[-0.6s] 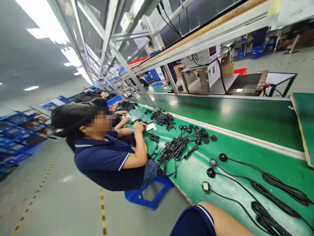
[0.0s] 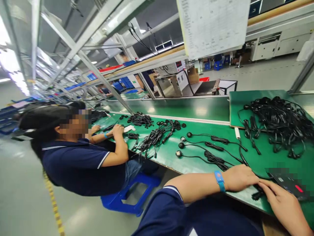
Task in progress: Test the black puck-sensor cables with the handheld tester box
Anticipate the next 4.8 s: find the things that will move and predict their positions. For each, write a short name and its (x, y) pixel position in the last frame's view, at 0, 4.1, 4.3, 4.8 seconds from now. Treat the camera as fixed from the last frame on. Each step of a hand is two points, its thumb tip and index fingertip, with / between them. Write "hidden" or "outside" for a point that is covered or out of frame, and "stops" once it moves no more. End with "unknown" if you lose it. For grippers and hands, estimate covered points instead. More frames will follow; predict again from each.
black puck-sensor cable: (217, 163) (214, 176) stops
small silver metal piece: (179, 153) (173, 167) (162, 173) (157, 178)
left hand: (209, 187)/(208, 188) (132, 146)/(132, 146) (132, 147)/(131, 146) (135, 146)/(131, 143)

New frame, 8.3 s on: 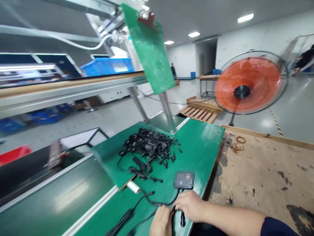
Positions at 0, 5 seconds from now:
left hand: (123, 211)/(127, 213) outside

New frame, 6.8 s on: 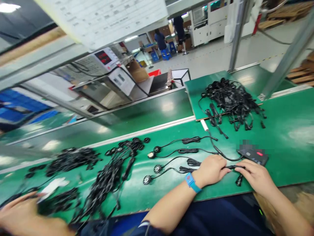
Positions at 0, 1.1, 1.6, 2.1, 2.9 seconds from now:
black puck-sensor cable: (188, 151) (203, 179) (200, 168) (198, 155) (198, 155)
black puck-sensor cable: (195, 163) (178, 167) stops
small silver metal piece: (151, 155) (151, 155) (151, 155) (156, 149) (162, 142)
left hand: (184, 174)/(177, 172) (187, 168)/(185, 167) unknown

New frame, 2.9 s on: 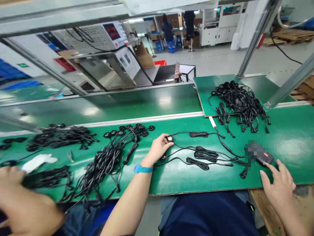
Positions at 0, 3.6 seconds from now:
black puck-sensor cable: (206, 151) (195, 143)
small silver metal piece: (169, 138) (172, 124)
left hand: (125, 145)/(122, 139) (190, 165)/(184, 159)
right hand: (216, 174)/(219, 165) (195, 164)/(194, 157)

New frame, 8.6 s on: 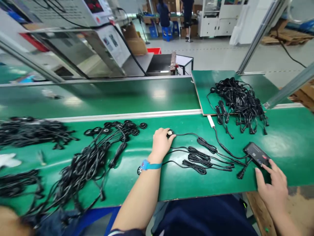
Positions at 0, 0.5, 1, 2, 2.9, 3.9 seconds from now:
black puck-sensor cable: (207, 145) (205, 143) (214, 154) (215, 184) (202, 143) (192, 181)
black puck-sensor cable: (199, 153) (199, 153) (199, 153) (199, 153) (200, 154) (199, 211)
black puck-sensor cable: (200, 160) (200, 160) (200, 160) (200, 160) (199, 161) (199, 220)
black puck-sensor cable: (194, 167) (194, 167) (194, 167) (194, 167) (195, 165) (194, 224)
small silver metal piece: (170, 132) (169, 132) (168, 141) (204, 167) (205, 134) (205, 134)
left hand: (126, 137)/(122, 131) (126, 137)/(122, 133) (123, 135)/(120, 134) (151, 132)/(150, 134) (181, 166)/(177, 164) (119, 169)/(128, 170)
right hand: (210, 172)/(215, 166) (211, 171)/(216, 165) (211, 172)/(215, 166) (218, 177)/(225, 171) unknown

